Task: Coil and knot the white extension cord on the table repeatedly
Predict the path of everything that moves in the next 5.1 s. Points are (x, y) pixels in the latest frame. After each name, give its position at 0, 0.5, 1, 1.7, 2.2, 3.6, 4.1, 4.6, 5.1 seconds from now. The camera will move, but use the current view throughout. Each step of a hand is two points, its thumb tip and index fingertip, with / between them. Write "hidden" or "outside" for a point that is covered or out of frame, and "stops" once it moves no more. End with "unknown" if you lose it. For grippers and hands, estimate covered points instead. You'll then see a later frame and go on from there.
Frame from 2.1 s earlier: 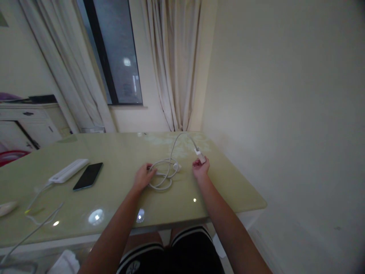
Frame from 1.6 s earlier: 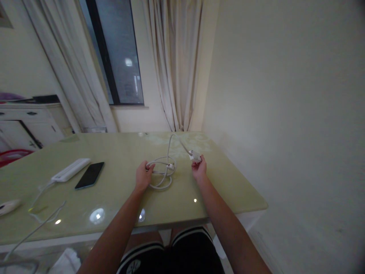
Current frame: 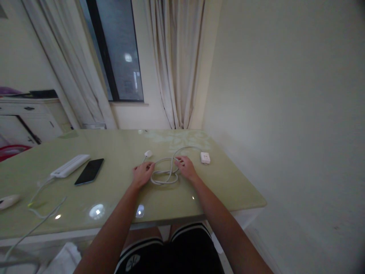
white extension cord: (171, 165) (172, 162) (170, 160) (173, 160) (176, 160) (179, 162) (173, 159) (174, 166) (172, 172)
left hand: (153, 163)/(154, 165) (158, 162)/(157, 159) (160, 165)/(158, 156) (149, 161)/(151, 157) (151, 158)/(152, 159) (154, 160)/(154, 168) (151, 157)/(154, 156) (156, 159)/(157, 155) (164, 172)/(168, 159)
right hand: (175, 162)/(176, 158) (170, 165)/(173, 167) (167, 167)/(169, 167) (191, 151)/(188, 160) (198, 150)/(193, 158) (200, 150)/(192, 154) (181, 155)/(179, 155) (164, 171)/(164, 179) (166, 182)/(163, 184)

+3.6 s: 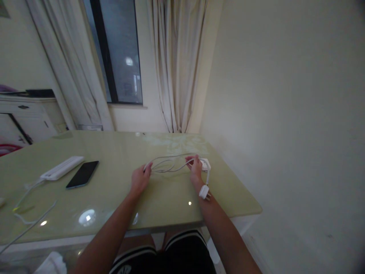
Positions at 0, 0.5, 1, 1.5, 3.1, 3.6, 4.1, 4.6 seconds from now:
white extension cord: (176, 166) (170, 163) (171, 170) (169, 177) (168, 172) (166, 179) (167, 177) (168, 165)
left hand: (151, 163)/(150, 172) (147, 160)/(151, 160) (153, 163)/(154, 158) (160, 176)/(165, 163) (148, 163)/(144, 159) (152, 164)/(150, 165) (153, 164)/(154, 165) (138, 160)/(140, 158)
right hand: (197, 154)/(189, 158) (179, 159)/(177, 160) (161, 175)/(160, 183) (162, 187)/(159, 189) (167, 174)/(162, 173) (174, 161)/(169, 162) (171, 165)/(170, 158) (203, 153)/(199, 155)

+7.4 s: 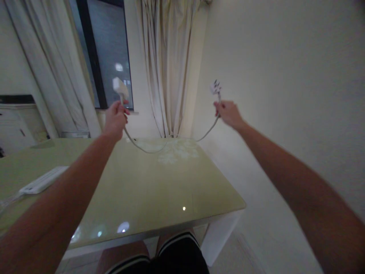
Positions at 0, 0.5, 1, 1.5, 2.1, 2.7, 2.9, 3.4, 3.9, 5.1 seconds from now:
white extension cord: (163, 148) (163, 155) (161, 158) (161, 161) (161, 161) (159, 162) (158, 162) (158, 163) (158, 163) (153, 174)
left hand: (121, 104)/(126, 102) (160, 161)/(164, 156) (163, 171)/(166, 169) (158, 169)/(157, 174) (163, 173)/(162, 164) (157, 168)/(155, 170) (158, 168)/(155, 172) (156, 167)/(153, 171) (154, 167)/(154, 166) (81, 155)/(85, 166)
right hand: (217, 109)/(211, 117) (164, 161)/(160, 168) (165, 167)/(159, 173) (161, 170)/(156, 168) (165, 166)/(158, 169) (159, 169)/(164, 160) (158, 172)/(160, 159) (155, 178)/(158, 164) (165, 169)/(160, 168) (207, 172)/(209, 176)

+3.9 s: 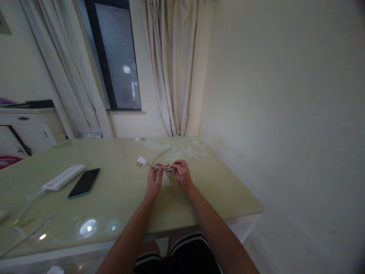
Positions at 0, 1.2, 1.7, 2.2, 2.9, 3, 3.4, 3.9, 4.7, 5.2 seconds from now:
white extension cord: (167, 163) (162, 174) (183, 196) (183, 150) (162, 169) (163, 171) (167, 173) (167, 169) (167, 168) (172, 172)
left hand: (163, 167)/(163, 166) (93, 155)/(98, 165) unknown
right hand: (174, 169)/(169, 168) (218, 172)/(220, 176) (312, 182)/(309, 183) (261, 104)/(263, 100) (179, 159)/(174, 154) (181, 160)/(177, 153) (184, 164)/(181, 158) (190, 162)/(187, 157) (198, 159)/(192, 154) (204, 173)/(201, 176)

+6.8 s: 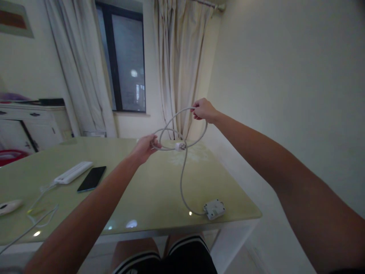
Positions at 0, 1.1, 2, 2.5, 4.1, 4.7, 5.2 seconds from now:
white extension cord: (184, 148) (182, 165) (175, 162) (181, 176) (182, 167) (175, 172) (170, 176)
left hand: (155, 135)/(156, 137) (174, 162)/(157, 152) (161, 157)/(158, 159) (165, 143)/(165, 150) (167, 166)/(161, 175) unknown
right hand: (194, 111)/(191, 112) (174, 132)/(171, 133) (186, 124)/(192, 133) (166, 149)/(169, 148) (230, 71)/(219, 81) unknown

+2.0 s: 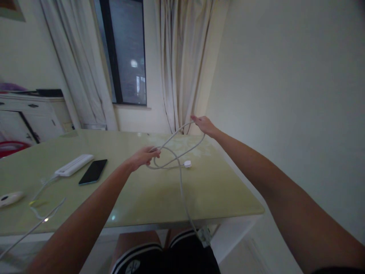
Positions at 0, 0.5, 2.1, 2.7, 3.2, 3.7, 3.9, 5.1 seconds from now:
white extension cord: (177, 158) (183, 172) (185, 163) (178, 168) (172, 171) (172, 174) (171, 175) (159, 164)
left hand: (163, 152)/(160, 154) (167, 138)/(167, 145) (169, 162)/(163, 170) unknown
right hand: (189, 118)/(196, 128) (168, 144)/(172, 143) (240, 58)/(227, 70) unknown

